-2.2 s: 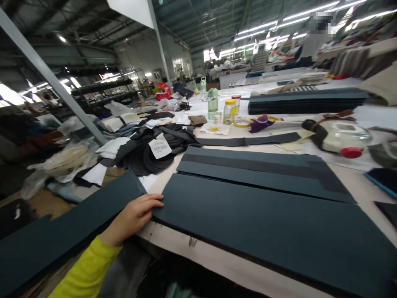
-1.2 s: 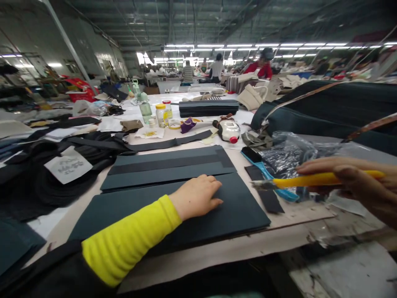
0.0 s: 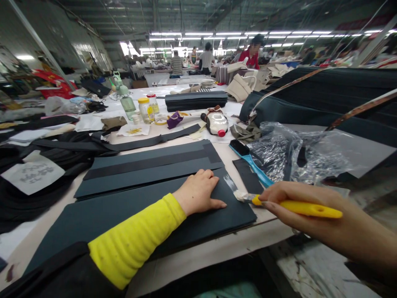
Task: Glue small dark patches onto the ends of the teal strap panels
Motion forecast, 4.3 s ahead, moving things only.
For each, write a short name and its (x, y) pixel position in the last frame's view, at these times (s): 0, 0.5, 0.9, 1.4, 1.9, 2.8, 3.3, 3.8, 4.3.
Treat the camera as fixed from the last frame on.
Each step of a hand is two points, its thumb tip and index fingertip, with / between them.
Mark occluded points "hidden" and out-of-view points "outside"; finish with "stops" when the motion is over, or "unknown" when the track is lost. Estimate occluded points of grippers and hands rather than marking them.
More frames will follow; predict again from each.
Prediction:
yellow-handled glue brush: (288, 206) (265, 192) (289, 201) (318, 211) (315, 213) (321, 211) (307, 217) (306, 217) (294, 216)
small dark patch: (248, 176) (248, 176) (248, 176) (248, 176) (250, 178) (256, 182) (248, 179) (242, 187) (234, 191)
left hand: (226, 208)/(218, 184) (226, 208)/(218, 183) (225, 207)/(218, 183) (225, 204)/(219, 182) (226, 192)/(225, 181) (256, 180)/(246, 185) (238, 166)/(241, 158) (237, 180)/(238, 168) (226, 179)/(228, 168)
right hand: (266, 207)/(264, 209) (251, 196)/(248, 196) unknown

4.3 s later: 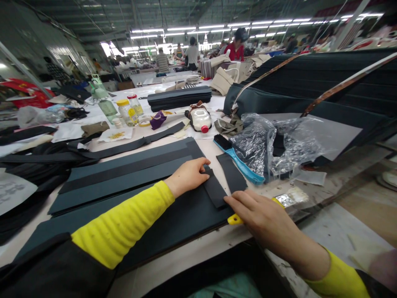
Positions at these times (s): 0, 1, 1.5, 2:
yellow-handled glue brush: (270, 207) (270, 205) (196, 197) (95, 187)
left hand: (208, 176)/(211, 165) (207, 175)/(210, 162) (228, 211)/(213, 186) outside/(38, 280)

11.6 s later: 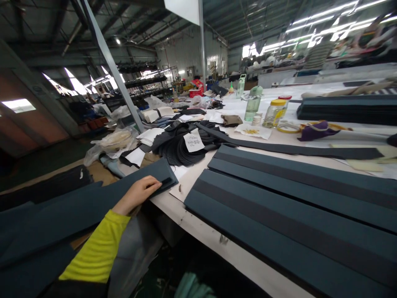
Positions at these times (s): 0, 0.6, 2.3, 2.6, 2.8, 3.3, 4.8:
yellow-handled glue brush: hidden (200, 188) hidden hidden hidden (304, 175) hidden
teal strap panel: (87, 211) (120, 198) (326, 255) (291, 236) stops
left hand: (163, 183)/(161, 188) (155, 208)/(165, 198) (183, 195)/(201, 193) (186, 192)/(196, 193) (189, 187)/(190, 183) (194, 192)/(193, 188) (216, 177)/(209, 179)

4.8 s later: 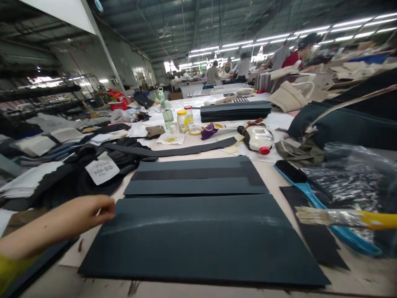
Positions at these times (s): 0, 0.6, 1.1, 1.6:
long dark fabric strip: (177, 151) (180, 153) (177, 153) (162, 154)
left hand: (119, 214)/(114, 218) (188, 156)/(186, 153) (188, 156)/(185, 154) (207, 158)/(209, 160)

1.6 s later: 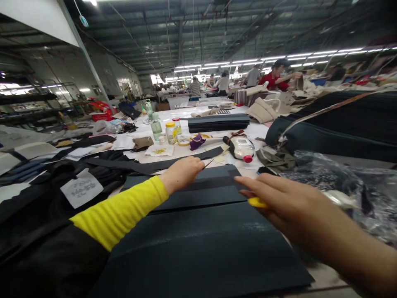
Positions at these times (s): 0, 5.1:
yellow-handled glue brush: (292, 202) outside
long dark fabric strip: (152, 169) (193, 251)
left hand: (197, 170)/(199, 172) (106, 280)/(122, 257)
right hand: (255, 194)/(231, 180) (301, 270)/(284, 249)

